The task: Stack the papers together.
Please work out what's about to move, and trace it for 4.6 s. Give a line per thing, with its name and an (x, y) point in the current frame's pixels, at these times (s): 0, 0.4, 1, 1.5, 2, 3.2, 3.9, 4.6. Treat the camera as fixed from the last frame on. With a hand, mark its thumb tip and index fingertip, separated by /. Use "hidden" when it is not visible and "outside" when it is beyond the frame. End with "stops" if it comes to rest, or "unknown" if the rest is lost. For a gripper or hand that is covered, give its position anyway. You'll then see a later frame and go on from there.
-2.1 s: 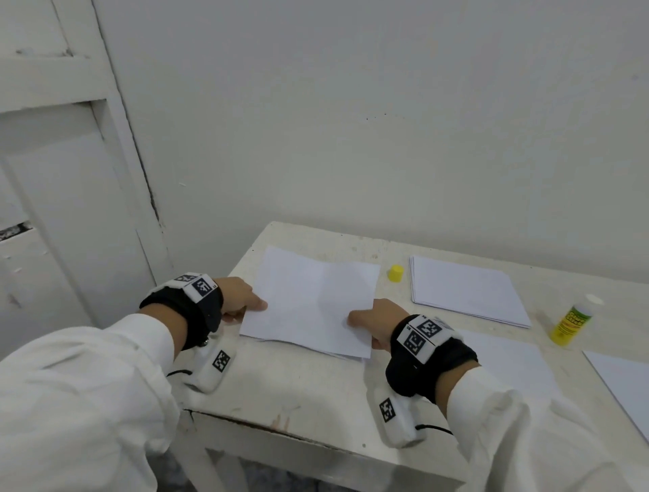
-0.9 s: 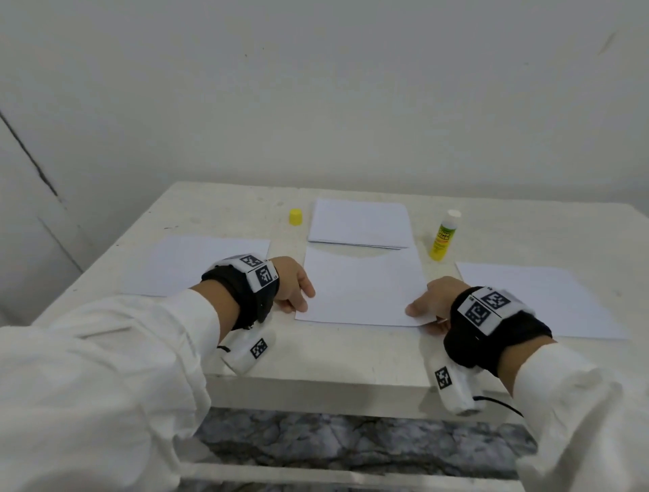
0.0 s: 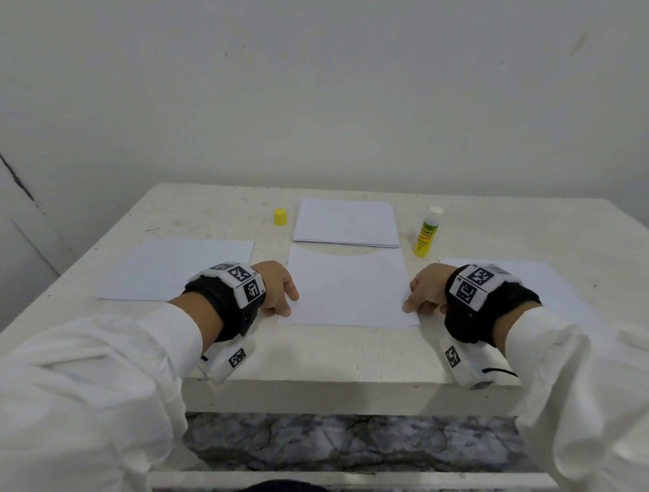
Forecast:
white paper sheet: (349, 289) (350, 288) (313, 289) (339, 290) (369, 291) (343, 242) (344, 220) (350, 221)
left hand: (288, 313)/(294, 300) (287, 313)/(293, 301) (291, 318)/(297, 267) (291, 322)/(296, 259) (359, 326)/(351, 255) (294, 241)/(306, 230) (305, 224)/(309, 218) (476, 300)/(443, 280)
right hand: (402, 310)/(411, 303) (411, 313)/(416, 306) (313, 312)/(330, 284) (385, 316)/(386, 254) (397, 321)/(390, 256) (387, 256)/(386, 248) (375, 232)/(382, 227) (525, 326)/(551, 320)

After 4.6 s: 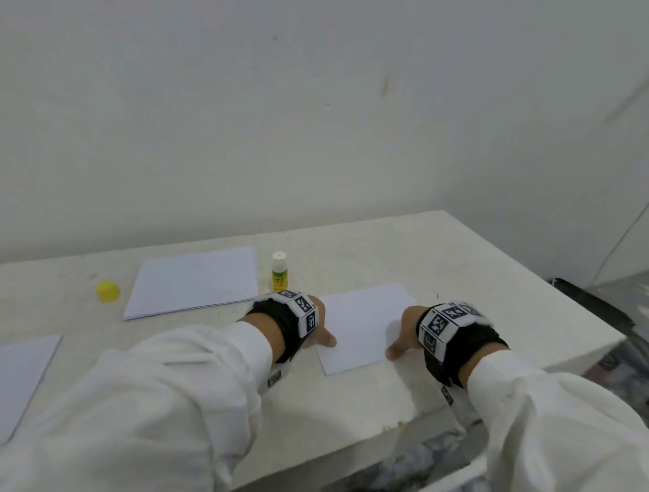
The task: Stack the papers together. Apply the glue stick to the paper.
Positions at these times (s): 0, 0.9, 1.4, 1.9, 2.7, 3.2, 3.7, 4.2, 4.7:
white paper sheet: (365, 325) (360, 323) (357, 327) (356, 326) (354, 319) (348, 320) (343, 320) (222, 363) (221, 372)
yellow glue stick: (280, 274) (280, 274) (280, 274) (280, 274) (280, 274) (280, 274) (280, 274) (282, 278) (232, 260)
left hand: (337, 341)/(307, 324) (322, 299)/(304, 264) (315, 290)/(304, 288) (314, 286)/(309, 283) (331, 340)/(334, 330) unknown
right hand: (383, 356)/(407, 341) (385, 356)/(407, 345) (386, 353)/(410, 340) (386, 354)/(411, 342) (388, 360)/(386, 327) unknown

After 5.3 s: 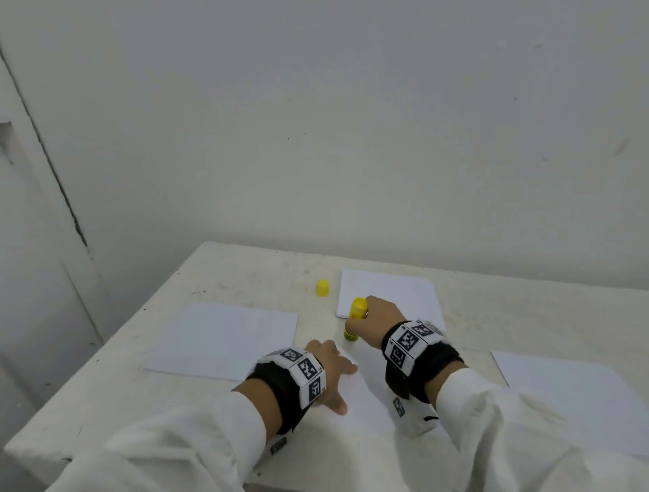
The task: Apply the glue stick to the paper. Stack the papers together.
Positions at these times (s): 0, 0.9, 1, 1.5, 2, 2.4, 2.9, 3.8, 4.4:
yellow glue stick: (355, 319) (367, 329) (351, 332) (363, 386) (475, 392) (458, 336) (477, 365) (472, 313) (470, 315)
left hand: (344, 410)/(354, 363) (340, 418)/(339, 336) (337, 421)/(339, 344) (332, 418)/(341, 337) (337, 428)/(335, 351) (353, 412)/(344, 346) (425, 405)/(419, 356) (419, 403)/(416, 368) (321, 354)/(323, 341)
right hand: (350, 322)/(360, 318) (357, 335)/(372, 333) (336, 338)/(354, 338) (355, 396)/(372, 392) (465, 398)/(480, 396) (444, 337)/(462, 340) (461, 369)/(483, 370) (468, 325)/(474, 306) (412, 337)/(427, 344)

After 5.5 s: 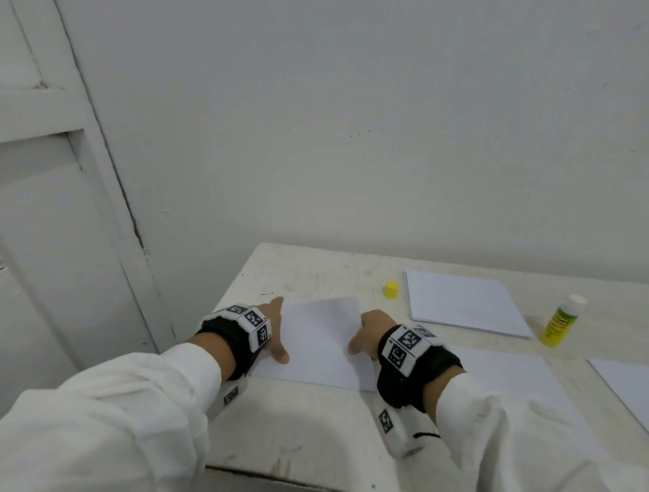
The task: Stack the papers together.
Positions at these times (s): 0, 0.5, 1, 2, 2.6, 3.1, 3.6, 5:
white paper sheet: (314, 342) (303, 337) (300, 334) (484, 352) (493, 386) (493, 388) (492, 388) (439, 386)
left hand: (285, 359)/(277, 292) (275, 306)/(258, 305) (260, 323)/(257, 329) (421, 374)/(430, 363) (433, 410)/(445, 403) (437, 414)/(445, 405) (434, 415)/(441, 404) (431, 413)/(425, 351)
right hand: (348, 350)/(355, 343) (347, 343)/(351, 341) (342, 353)/(350, 351) (564, 407)/(560, 391) (571, 433)/(574, 422) (570, 436)/(572, 426) (576, 429)/(598, 422) (475, 439)/(453, 349)

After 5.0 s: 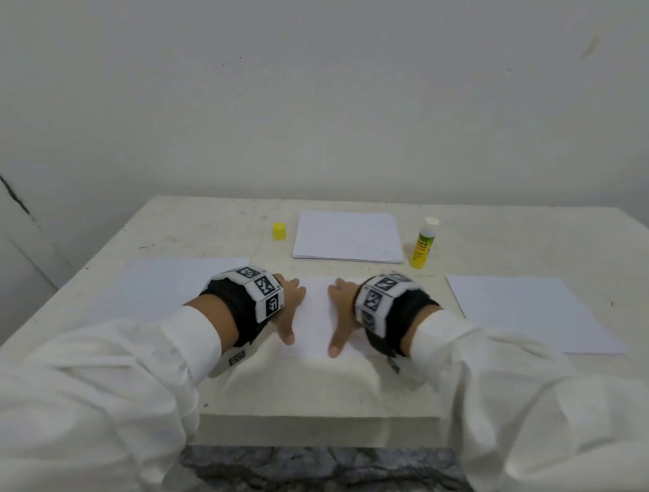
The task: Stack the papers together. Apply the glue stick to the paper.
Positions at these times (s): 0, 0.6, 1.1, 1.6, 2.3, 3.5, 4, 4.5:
white paper sheet: (316, 315) (362, 322) (346, 316) (320, 317) (347, 315) (353, 234) (346, 235) (346, 235)
left hand: (293, 338)/(301, 285) (399, 358)/(388, 283) (298, 349)/(296, 271) (297, 353)/(297, 277) (296, 317)/(312, 283) (335, 241)/(333, 229) (491, 324)/(453, 303) (500, 334)/(457, 284)
right hand: (325, 355)/(328, 281) (402, 361)/(385, 289) (412, 360)/(389, 286) (348, 355)/(327, 282) (406, 349)/(391, 283) (376, 252)/(379, 249) (536, 338)/(559, 332) (523, 344)/(552, 333)

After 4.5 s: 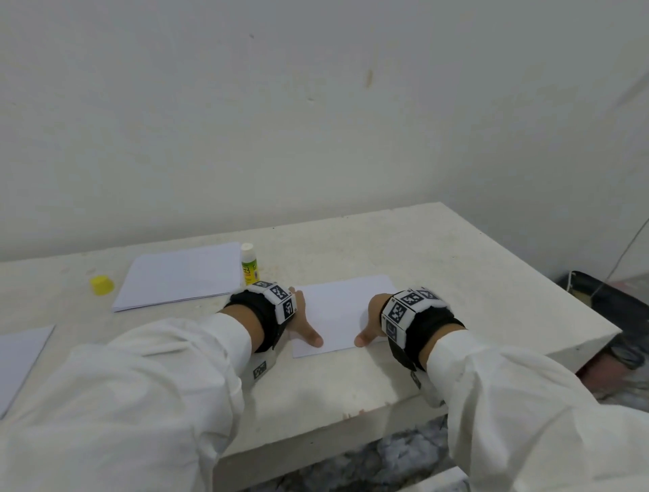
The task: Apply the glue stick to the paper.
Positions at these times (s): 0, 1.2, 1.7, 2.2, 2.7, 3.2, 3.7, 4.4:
white paper sheet: (340, 313) (334, 314) (340, 307) (284, 329) (152, 363) (108, 377) stops
yellow glue stick: (249, 266) (249, 266) (249, 266) (249, 266) (252, 267) (146, 293) (98, 314) (175, 281)
left hand: (324, 342)/(295, 300) (305, 328)/(312, 316) (303, 334)/(307, 316) (225, 361)/(233, 331) (93, 397)/(117, 358) (83, 407)/(115, 352) (82, 410)/(117, 353) (87, 413)/(119, 350)
right hand: (350, 345)/(377, 327) (356, 330)/(353, 303) (362, 362)/(353, 336) (373, 309)/(369, 295) (246, 280)/(259, 275) (150, 300)/(157, 284) (99, 312)/(114, 308) (175, 284)/(184, 287)

